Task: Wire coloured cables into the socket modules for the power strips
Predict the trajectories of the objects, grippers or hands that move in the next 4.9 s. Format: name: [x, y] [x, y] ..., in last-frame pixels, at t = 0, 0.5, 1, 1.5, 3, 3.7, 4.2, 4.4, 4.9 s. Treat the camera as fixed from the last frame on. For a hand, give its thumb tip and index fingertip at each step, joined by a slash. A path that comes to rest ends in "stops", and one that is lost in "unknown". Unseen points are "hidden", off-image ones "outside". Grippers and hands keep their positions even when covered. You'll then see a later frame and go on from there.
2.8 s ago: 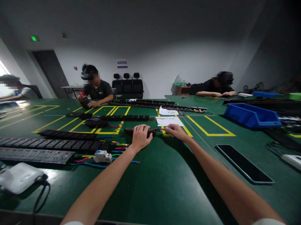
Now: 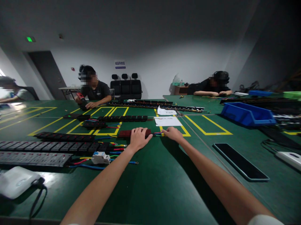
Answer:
right hand: [162, 130]/[166, 135] [160, 132]/[166, 134] [162, 128]/[167, 134] [163, 125]/[162, 128] [163, 125]/[163, 126] [165, 126]/[166, 128] stops

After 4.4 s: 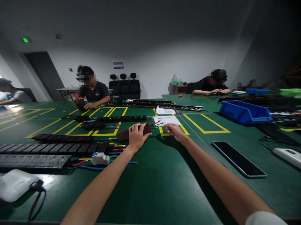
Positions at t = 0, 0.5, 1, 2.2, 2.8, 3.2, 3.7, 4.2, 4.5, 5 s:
left hand: [151, 133]/[145, 124] [151, 134]/[145, 124] [150, 134]/[145, 124] [153, 135]/[147, 130] stops
right hand: [165, 125]/[165, 127] [164, 126]/[166, 129] [165, 125]/[166, 128] [171, 122]/[173, 126] [163, 127]/[165, 130] [161, 133]/[164, 132] [162, 131]/[164, 132] [162, 132]/[164, 133] [162, 131]/[164, 133] [161, 128]/[163, 132]

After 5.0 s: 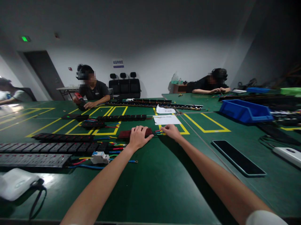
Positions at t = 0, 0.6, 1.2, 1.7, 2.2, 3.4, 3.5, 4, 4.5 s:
right hand: [161, 128]/[163, 131] [160, 131]/[164, 133] [162, 124]/[164, 132] [164, 125]/[164, 131] [164, 123]/[164, 130] [160, 123]/[160, 126] stops

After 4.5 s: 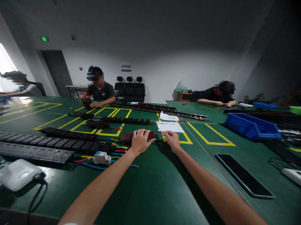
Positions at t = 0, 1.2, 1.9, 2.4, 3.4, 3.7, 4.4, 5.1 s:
right hand: [163, 130]/[163, 133] [164, 134]/[166, 136] [164, 135]/[165, 141] stops

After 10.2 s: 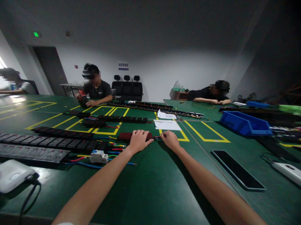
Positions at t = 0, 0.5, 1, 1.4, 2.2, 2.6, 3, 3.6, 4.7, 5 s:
right hand: [162, 134]/[164, 139] [161, 134]/[163, 139] [161, 133]/[162, 138] [161, 133]/[163, 139] [161, 134]/[163, 140] [162, 136]/[161, 138] [162, 137]/[162, 130] [170, 138]/[166, 134] [170, 136]/[165, 139] [169, 138]/[164, 139]

